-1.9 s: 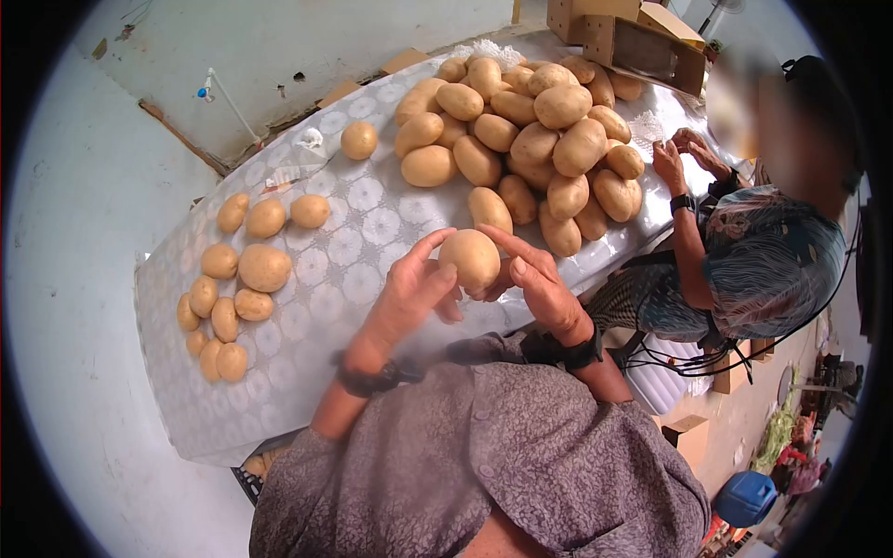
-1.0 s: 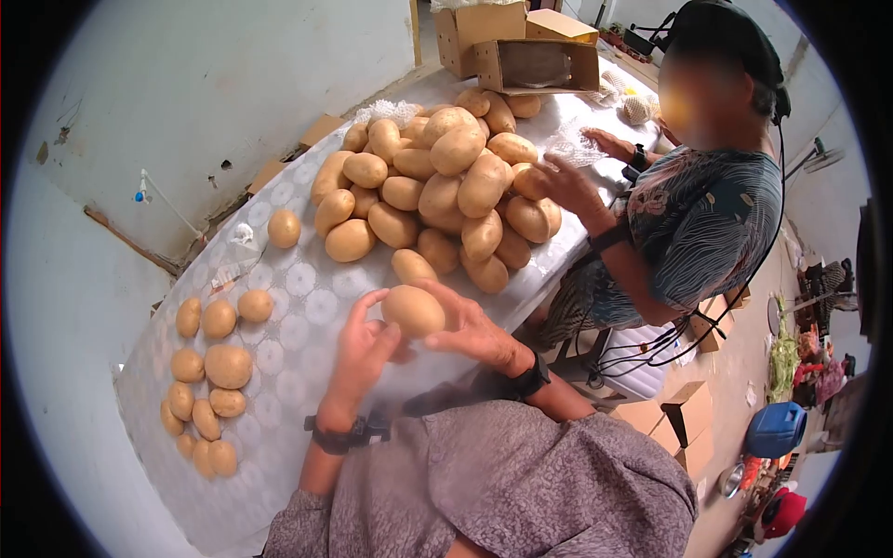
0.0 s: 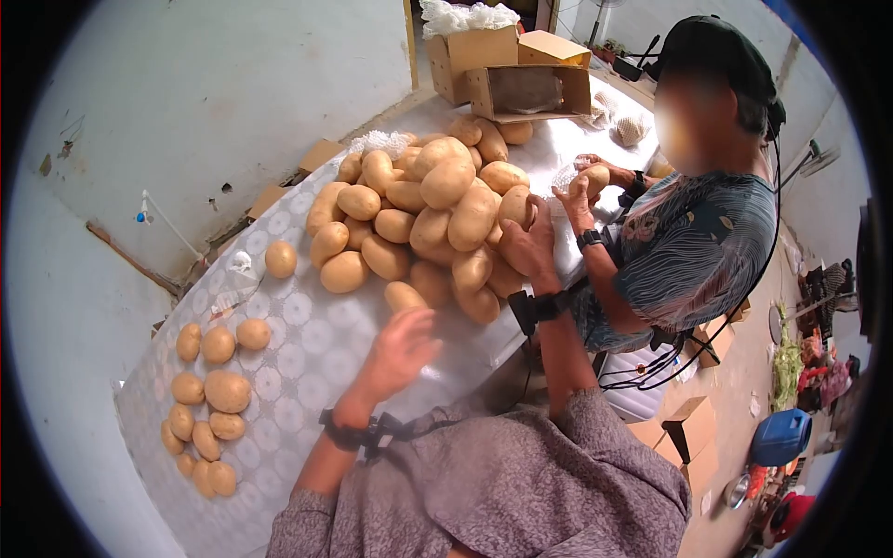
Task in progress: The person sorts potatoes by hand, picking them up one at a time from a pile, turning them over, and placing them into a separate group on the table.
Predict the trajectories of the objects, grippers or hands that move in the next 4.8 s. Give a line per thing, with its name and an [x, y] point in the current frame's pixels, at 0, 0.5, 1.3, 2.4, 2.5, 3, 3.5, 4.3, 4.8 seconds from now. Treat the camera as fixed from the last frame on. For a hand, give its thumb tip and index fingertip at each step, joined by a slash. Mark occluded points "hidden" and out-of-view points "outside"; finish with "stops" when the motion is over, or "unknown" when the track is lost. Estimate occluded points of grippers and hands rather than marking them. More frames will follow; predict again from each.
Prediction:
oval yellow potato: [226, 425] [226, 425] [215, 425] [323, 394] [333, 383] [355, 373] [370, 364] [345, 398] [337, 401]
left hand: [438, 346]/[432, 310] [367, 357]/[356, 332] [240, 417]/[209, 414] [320, 407]/[342, 378] [342, 397]/[348, 370] [355, 379]/[363, 356] [384, 391]/[364, 332] [367, 411]/[343, 363] [350, 429]/[336, 357]
right hand: [503, 222]/[529, 197] [515, 226]/[539, 198] [361, 372]/[357, 362] [350, 413]/[339, 365] [350, 398]/[349, 363] [378, 373]/[369, 350] [395, 384]/[380, 309] [381, 398]/[376, 328] [369, 398]/[379, 343]

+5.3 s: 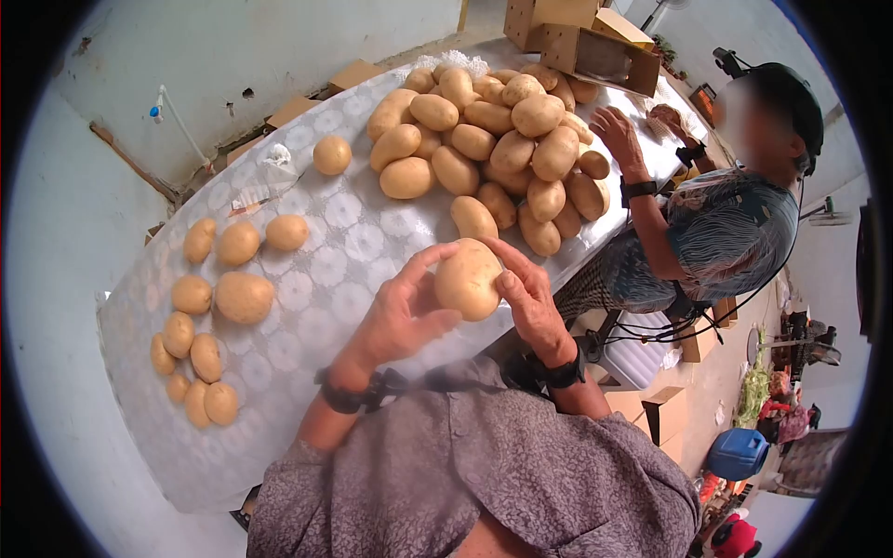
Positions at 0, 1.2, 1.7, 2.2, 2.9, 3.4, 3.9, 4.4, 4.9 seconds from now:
oval yellow potato: [469, 279] [464, 305] [465, 292] [489, 279] [556, 166] [548, 176] [512, 190] stops
large potato: [244, 297] [244, 297] [244, 297] [244, 297] [244, 297] [244, 297] [240, 294] [254, 298] [373, 275]
left hand: [464, 316]/[452, 244] [449, 317]/[460, 279] [467, 314]/[446, 242] [484, 305]/[473, 251] [467, 286]/[465, 250] [374, 272]/[367, 247] [267, 292]/[240, 277] [256, 284]/[217, 293] [385, 306]/[337, 245]
right hand: [497, 274]/[481, 240] [478, 308]/[480, 244] [480, 318]/[500, 239] [508, 287]/[497, 243] [547, 173]/[567, 151] [543, 180]/[566, 158] [431, 251]/[434, 226] [400, 309]/[398, 289] [384, 295]/[378, 266]

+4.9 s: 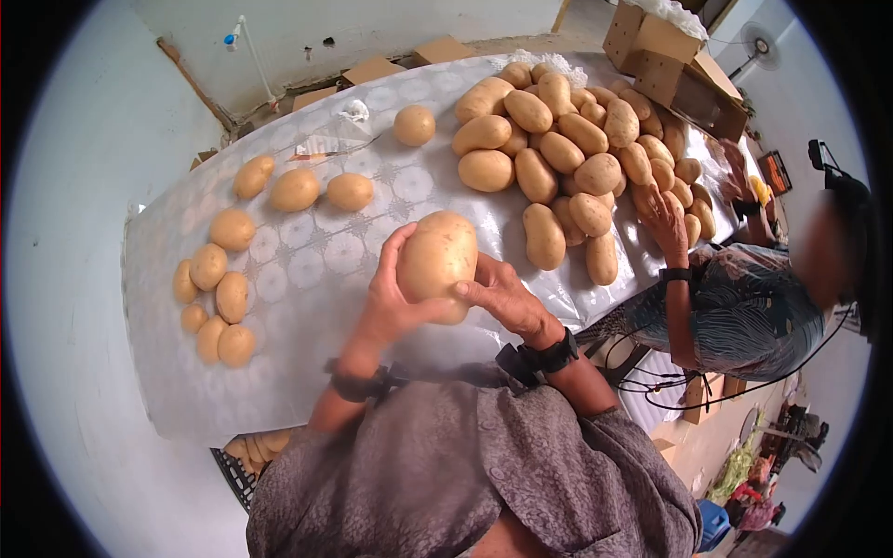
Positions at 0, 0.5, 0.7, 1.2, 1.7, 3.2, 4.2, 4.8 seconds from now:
large potato: [440, 262] [491, 267] [493, 279] [498, 318] [497, 301] [507, 287] [503, 282] [538, 323]
left hand: [449, 300]/[413, 224] [480, 304]/[474, 245] [486, 323]/[476, 243] [487, 332]/[486, 291] [487, 340]/[486, 258] [494, 300]/[477, 238] [493, 317]/[479, 239] [518, 337]/[547, 302]
right hand: [451, 289]/[446, 254] [508, 309]/[497, 249] [501, 326]/[513, 237] [501, 337]/[523, 260] [507, 338]/[539, 236] [547, 272]/[510, 252] [523, 324]/[534, 244] [542, 340]/[586, 262]

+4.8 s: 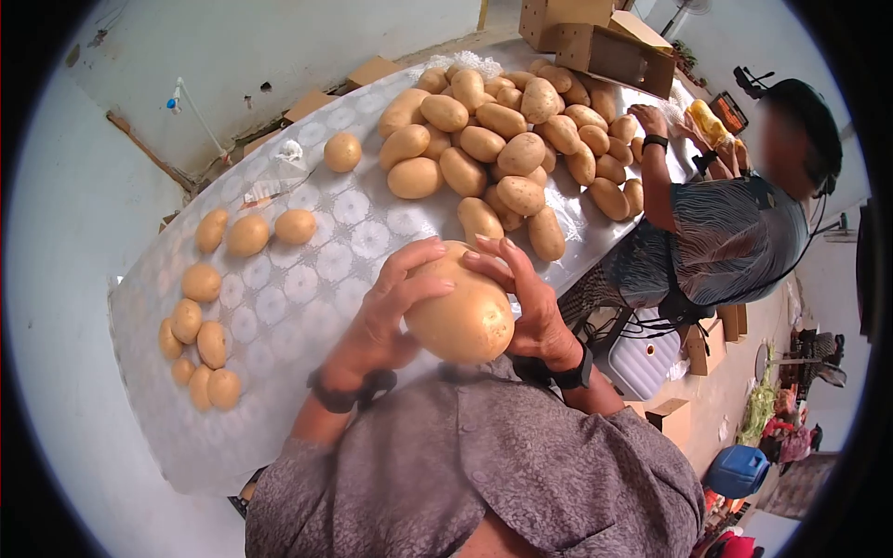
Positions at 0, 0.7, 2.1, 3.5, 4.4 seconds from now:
large potato: [459, 307] [536, 248] [571, 192] stops
roundish yellow potato: [294, 226] [294, 226] [292, 228] [461, 249] [496, 299]
left hand: [446, 325]/[452, 284] [546, 285]/[530, 224] [317, 244]/[296, 218] [449, 255]/[448, 226] [483, 322]/[468, 255]
right hand: [473, 324]/[490, 237] [575, 287]/[597, 217] [489, 236]/[493, 214] [468, 287]/[468, 225] [501, 334]/[507, 227]

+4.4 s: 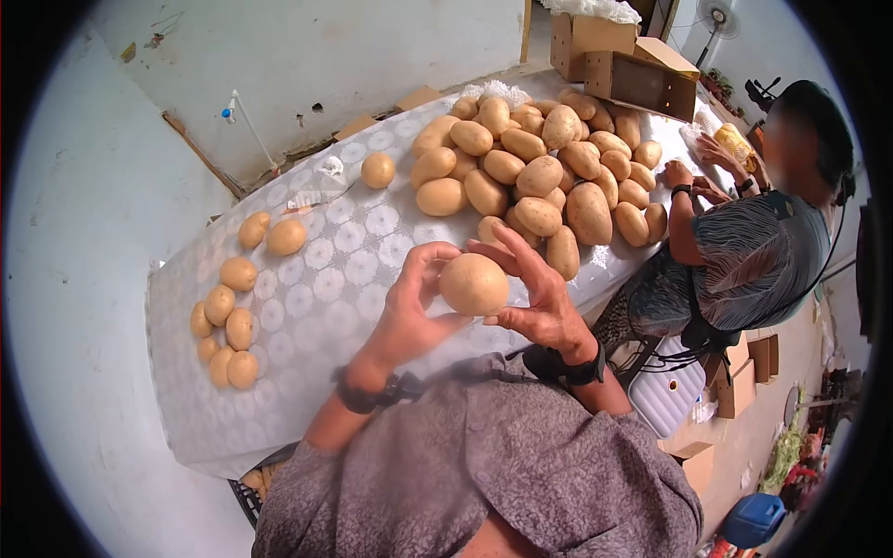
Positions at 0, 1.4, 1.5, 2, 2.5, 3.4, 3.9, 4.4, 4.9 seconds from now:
roundish yellow potato: [473, 285] [492, 291] [493, 292] [499, 282] [532, 265] [578, 172] stops
medium yellow potato: [241, 370] [241, 370] [241, 370] [241, 370] [241, 370] [241, 370] [236, 371] [245, 368] [346, 295]
left hand: [472, 316]/[458, 250] [481, 300]/[479, 258] [484, 300]/[480, 259] [484, 307]/[482, 256] [503, 300]/[513, 268] [386, 277]/[381, 261] [257, 356]/[231, 347] [261, 368]/[232, 358] [336, 289]/[341, 277]
right hand: [484, 325]/[492, 225] [512, 281]/[498, 259] [513, 284]/[499, 259] [506, 303]/[513, 247] [523, 288]/[538, 238] [564, 186]/[591, 156] [459, 248]/[459, 236] [430, 313]/[430, 299] [396, 309]/[403, 257]

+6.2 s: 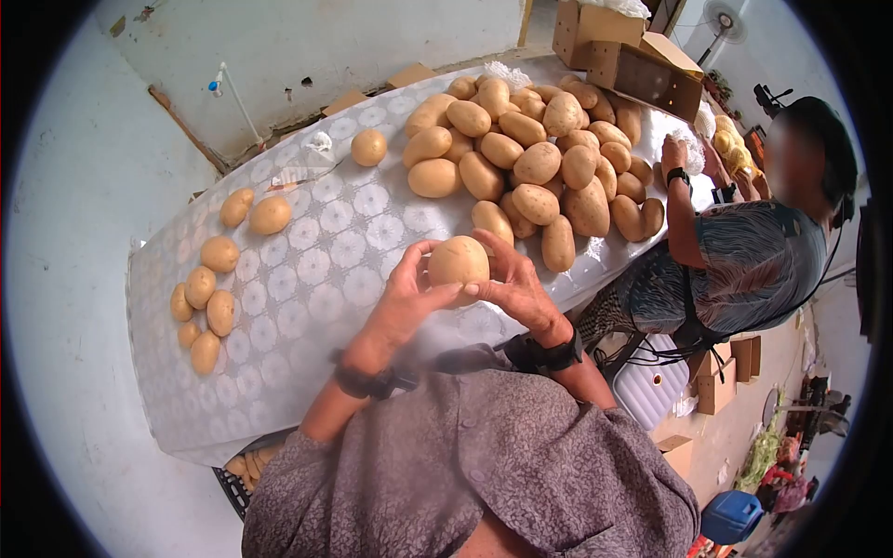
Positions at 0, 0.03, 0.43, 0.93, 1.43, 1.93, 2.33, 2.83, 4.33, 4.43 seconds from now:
medium yellow potato: [458, 268] [459, 268] [462, 276] [471, 289] [466, 279] [475, 288] [501, 270] [618, 195] [547, 165] [547, 165]
left hand: [457, 284]/[445, 245] [459, 286]/[446, 245] [460, 304]/[452, 244] [461, 310]/[464, 270] [464, 288]/[451, 229] [463, 280]/[465, 256] [484, 290]/[489, 247] [533, 265]/[542, 225] [236, 305]/[203, 309] [242, 301]/[212, 303]
right hand: [464, 288]/[475, 233] [465, 290]/[476, 232] [466, 314]/[490, 213] [480, 298]/[501, 220] [481, 297]/[501, 225] [498, 267]/[482, 256] [495, 288]/[511, 240] [606, 199]/[626, 181] [420, 287]/[424, 276] [422, 290]/[427, 280]

